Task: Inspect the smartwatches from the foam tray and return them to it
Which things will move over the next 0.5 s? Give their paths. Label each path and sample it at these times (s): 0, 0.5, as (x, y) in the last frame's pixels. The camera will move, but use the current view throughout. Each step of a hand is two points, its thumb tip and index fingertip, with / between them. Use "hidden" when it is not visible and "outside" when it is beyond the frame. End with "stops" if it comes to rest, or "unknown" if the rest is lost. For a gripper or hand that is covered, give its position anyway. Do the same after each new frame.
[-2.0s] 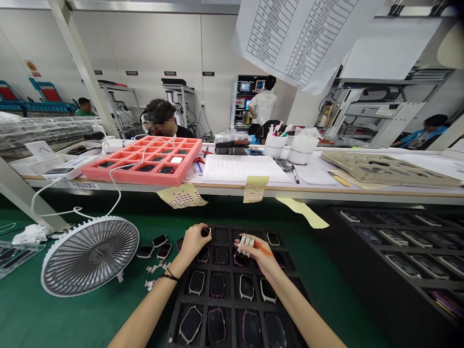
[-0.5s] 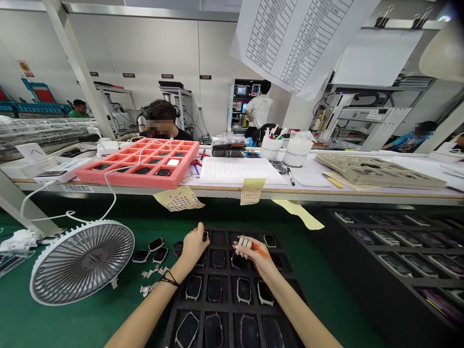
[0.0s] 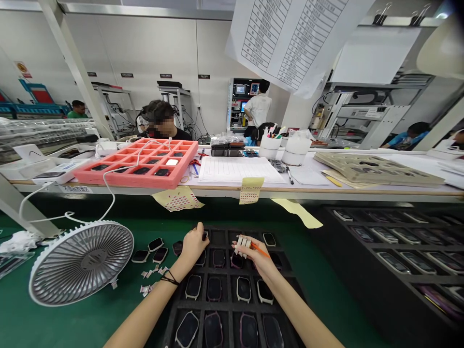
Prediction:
left hand: (204, 236)/(203, 232) (210, 241)/(212, 230)

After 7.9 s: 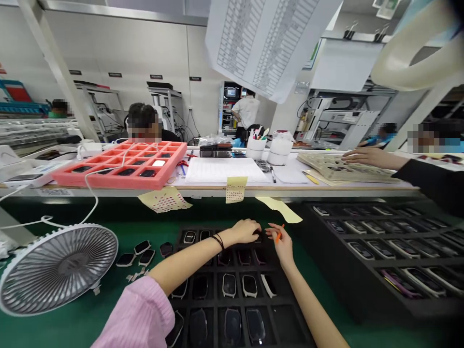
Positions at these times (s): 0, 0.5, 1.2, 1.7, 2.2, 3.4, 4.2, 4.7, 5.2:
orange stick tool: (279, 235) (284, 243) (291, 245) (285, 249) (282, 252) (299, 249) (291, 250) (292, 253) (292, 254)
stack of purple and silver smartwatches: hidden (260, 235) (262, 236) (263, 237) (263, 240) (258, 242) (263, 250) (267, 256) (249, 254)
left hand: (255, 235)/(259, 233) (260, 241)/(265, 228) (257, 262)/(266, 252) (267, 241)/(266, 233) (262, 237)/(265, 233) (260, 244)/(265, 240) (269, 256)/(276, 249) (264, 261)/(273, 249) (244, 261)/(252, 256)
right hand: (271, 230)/(269, 226) (277, 237)/(274, 234) (283, 238)/(279, 237) (274, 241)/(270, 237) (271, 245)/(266, 237) (289, 239)/(284, 227) (284, 240)/(278, 233) (287, 243)/(279, 236) (284, 246)/(277, 239)

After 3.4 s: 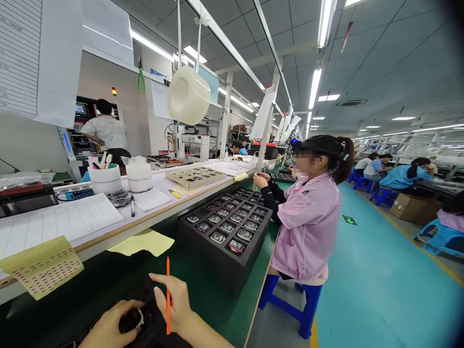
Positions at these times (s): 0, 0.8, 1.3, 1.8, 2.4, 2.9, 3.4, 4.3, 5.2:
orange stick tool: (168, 295) (165, 300) (167, 303) (166, 305) (164, 308) (154, 318) outside outside outside
stack of purple and silver smartwatches: (131, 320) (140, 327) (146, 331) outside outside outside outside outside hidden
left hand: (135, 321)/(144, 304) (148, 328)/(156, 309) (142, 346)/(154, 311) outside outside outside outside outside unknown
right hand: (155, 292)/(148, 279) (155, 295)/(146, 291) (159, 295)/(148, 294) (157, 302)/(146, 300) (155, 306)/(145, 305) (140, 318)/(130, 321) outside unknown

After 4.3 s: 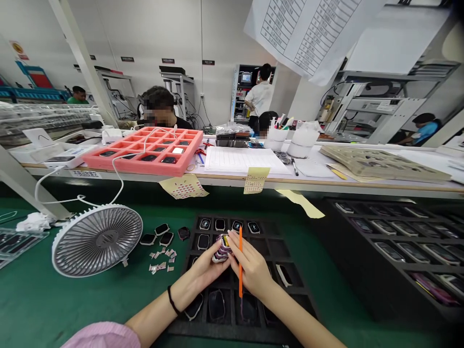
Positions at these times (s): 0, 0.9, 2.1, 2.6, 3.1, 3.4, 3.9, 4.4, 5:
orange stick tool: (241, 261) (219, 253) (252, 253) (252, 256) (256, 261) (259, 264) (249, 264) (251, 258) (246, 252)
stack of purple and silver smartwatches: (222, 249) hidden (233, 250) (234, 250) (235, 252) (237, 255) (230, 261) (230, 258) (228, 262)
left hand: (223, 242)/(224, 239) (215, 266)/(220, 235) (221, 245)/(218, 245) (220, 242)/(221, 242) (222, 244)/(223, 243) (225, 245)/(226, 238) (211, 252)/(215, 252) (163, 269)/(166, 271) (212, 274)/(226, 274)
right hand: (233, 255)/(227, 239) (208, 250)/(208, 235) (236, 244)/(227, 225) (237, 248)/(233, 228) unknown

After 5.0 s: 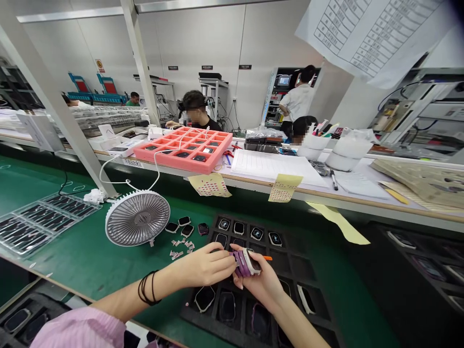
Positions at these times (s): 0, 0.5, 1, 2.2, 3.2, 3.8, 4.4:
orange stick tool: (265, 258) (257, 267) (248, 274) (261, 257) (260, 259) stops
stack of purple and silver smartwatches: (245, 263) (238, 269) (233, 282) (242, 264) (243, 271) stops
left hand: (229, 270)/(242, 274) (230, 286)/(226, 291) (227, 288)/(227, 266) (222, 253)/(224, 252) (235, 277)/(238, 274) (236, 267)/(238, 272) (237, 275)/(234, 270)

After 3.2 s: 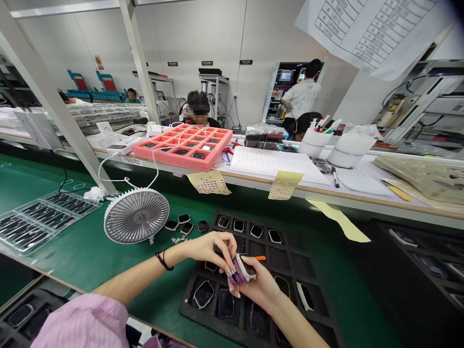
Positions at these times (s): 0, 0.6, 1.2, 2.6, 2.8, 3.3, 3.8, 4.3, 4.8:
orange stick tool: (259, 258) (258, 257) (256, 258) (264, 258) (268, 261) (274, 294) (280, 297) (284, 286) (298, 271)
stack of purple and silver smartwatches: (241, 270) (241, 268) (241, 268) (243, 262) (247, 260) (258, 267) (264, 270) (268, 269) (282, 255)
left hand: (233, 276)/(236, 273) (235, 265)/(237, 271) (235, 274)/(233, 268) (186, 240)/(188, 242) (186, 237)/(188, 241) (244, 261)/(254, 260) (252, 266)/(263, 259) (254, 277)/(268, 262) (268, 274)/(277, 242)
right hand: (240, 256)/(229, 269) (241, 253)/(233, 263) (239, 256)/(231, 264) (245, 250)/(235, 240) (250, 251)/(241, 237) (260, 266)/(269, 243) (265, 268)/(274, 246) (271, 269)/(280, 249) (280, 249)/(284, 234)

